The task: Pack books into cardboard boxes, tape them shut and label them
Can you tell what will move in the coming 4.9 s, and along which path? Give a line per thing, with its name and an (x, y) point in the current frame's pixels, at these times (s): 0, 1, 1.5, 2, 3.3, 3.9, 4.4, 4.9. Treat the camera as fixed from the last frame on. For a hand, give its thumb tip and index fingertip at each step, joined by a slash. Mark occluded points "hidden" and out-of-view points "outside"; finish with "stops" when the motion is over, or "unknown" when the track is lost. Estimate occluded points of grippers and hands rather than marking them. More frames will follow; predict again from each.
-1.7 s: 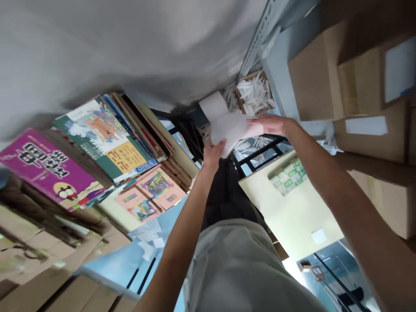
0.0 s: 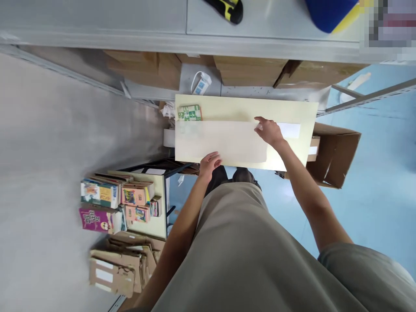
white foam wrap sheet: (222, 142) (214, 139) (220, 141) (224, 142) (216, 139) (215, 137) stops
green and white checkered book: (190, 114) (190, 114) (194, 111) (199, 108) (234, 137) stops
left hand: (222, 155)/(218, 153) (192, 144)/(196, 138) unknown
right hand: (258, 129)/(254, 119) (197, 137)/(199, 139) (199, 138)/(201, 137) (213, 149)/(214, 147) (258, 144)/(258, 142) (248, 143)/(247, 145) (235, 143)/(234, 145) (237, 127)/(242, 128)

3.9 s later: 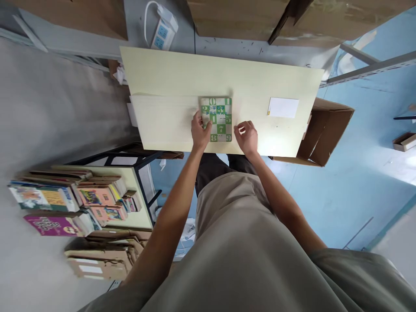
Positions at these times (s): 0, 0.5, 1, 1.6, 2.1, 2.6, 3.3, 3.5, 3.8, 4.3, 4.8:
white foam wrap sheet: (192, 120) (193, 119) (189, 118) (181, 115) (179, 123) (174, 122) (182, 124) (178, 124) (166, 138) (173, 149) (183, 125)
green and white checkered book: (216, 119) (217, 115) (217, 117) (207, 113) (192, 124) (183, 121) (184, 124) (181, 125) (171, 140) (177, 148) (186, 124)
left hand: (212, 117)/(202, 110) (220, 133)/(206, 118) (223, 132)/(219, 127) (227, 131)/(218, 123) (198, 135)/(199, 134) unknown
right hand: (235, 126)/(234, 129) (218, 126)/(218, 128) (221, 104)/(227, 106) (224, 112)/(211, 100) (203, 114)/(197, 105) (186, 107)/(178, 93) (184, 110)/(178, 98) (185, 113)/(174, 99) (157, 81)/(139, 51) outside (164, 68)/(159, 48)

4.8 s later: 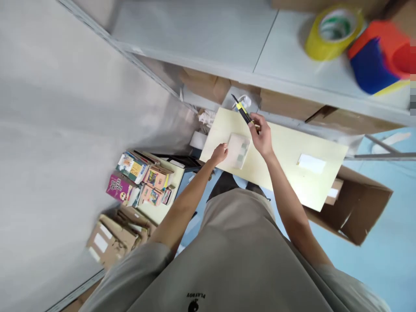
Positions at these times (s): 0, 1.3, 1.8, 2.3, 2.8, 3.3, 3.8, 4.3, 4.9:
white foam wrap sheet: (235, 151) (234, 148) (233, 148) (233, 149) (233, 150) (234, 150) (231, 153) (227, 156) (237, 150)
green and white checkered book: (237, 151) (240, 151) (240, 151) (240, 151) (240, 151) (240, 151) (233, 153) (228, 156) (237, 150)
yellow and black utility knife: (244, 114) (230, 142) (229, 140) (227, 147) (223, 161) (218, 171) (242, 157) (284, 54) (280, 53)
left hand: (226, 149)/(229, 145) (225, 150)/(231, 137) (227, 150)/(232, 137) (227, 151)/(233, 138) (228, 153)/(233, 138) (229, 153)/(232, 138) (227, 153)/(234, 147) (267, 97)/(282, 70) (229, 147)/(230, 140)
right hand: (249, 122)/(248, 114) (227, 146)/(234, 138) (224, 146)/(232, 138) (225, 154)/(229, 145) (222, 168)/(226, 158) (219, 177)/(221, 169) (238, 165)/(249, 154) (279, 73)/(288, 59) (255, 111)/(255, 104)

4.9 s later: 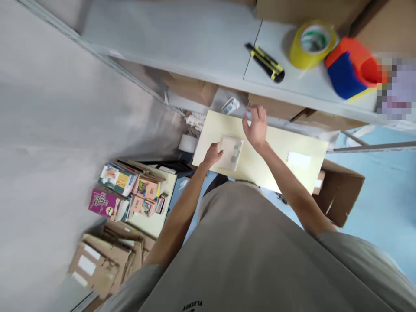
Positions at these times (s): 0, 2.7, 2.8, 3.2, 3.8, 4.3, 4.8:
white foam wrap sheet: (229, 153) (237, 141) (237, 141) (230, 141) (229, 141) (231, 138) (219, 140)
green and white checkered book: (230, 153) (237, 141) (237, 141) (230, 141) (228, 141) (230, 138) (220, 140)
left hand: (222, 150)/(222, 143) (237, 154)/(237, 151) (234, 156)/(237, 147) (239, 165)/(241, 148) (238, 159)/(244, 159) (241, 155)/(241, 142) (223, 146)/(223, 146)
right hand: (246, 116)/(245, 108) (226, 152)/(233, 144) (226, 150)/(229, 146) (241, 146)/(239, 156) (247, 148)/(240, 150) (248, 144)/(241, 148) (238, 142)/(240, 139)

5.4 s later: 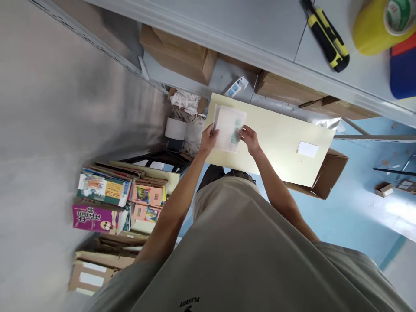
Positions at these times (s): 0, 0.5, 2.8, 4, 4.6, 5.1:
white foam wrap sheet: (229, 129) (226, 119) (229, 123) stops
green and white checkered book: (230, 129) (226, 119) (229, 123) stops
small cardboard box with white labels: (93, 277) (93, 277) (95, 293) (106, 303) (142, 298) (226, 228)
left hand: (220, 129)/(220, 128) (214, 124)/(218, 122) (135, 283)/(118, 278) (137, 293)/(134, 279) outside/(127, 311) (196, 235)/(192, 232)
right hand: (237, 129)/(239, 126) (233, 122)/(236, 120) (124, 283)/(129, 273) (121, 288)/(128, 280) (173, 268)/(175, 256) (258, 222)/(260, 214)

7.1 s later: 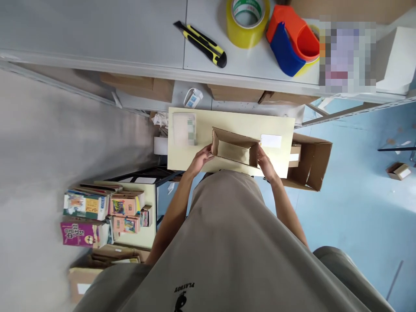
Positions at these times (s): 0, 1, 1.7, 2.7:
left hand: (210, 154)/(215, 146) (208, 160)/(214, 154) (214, 156)/(215, 144) (215, 144)/(214, 143)

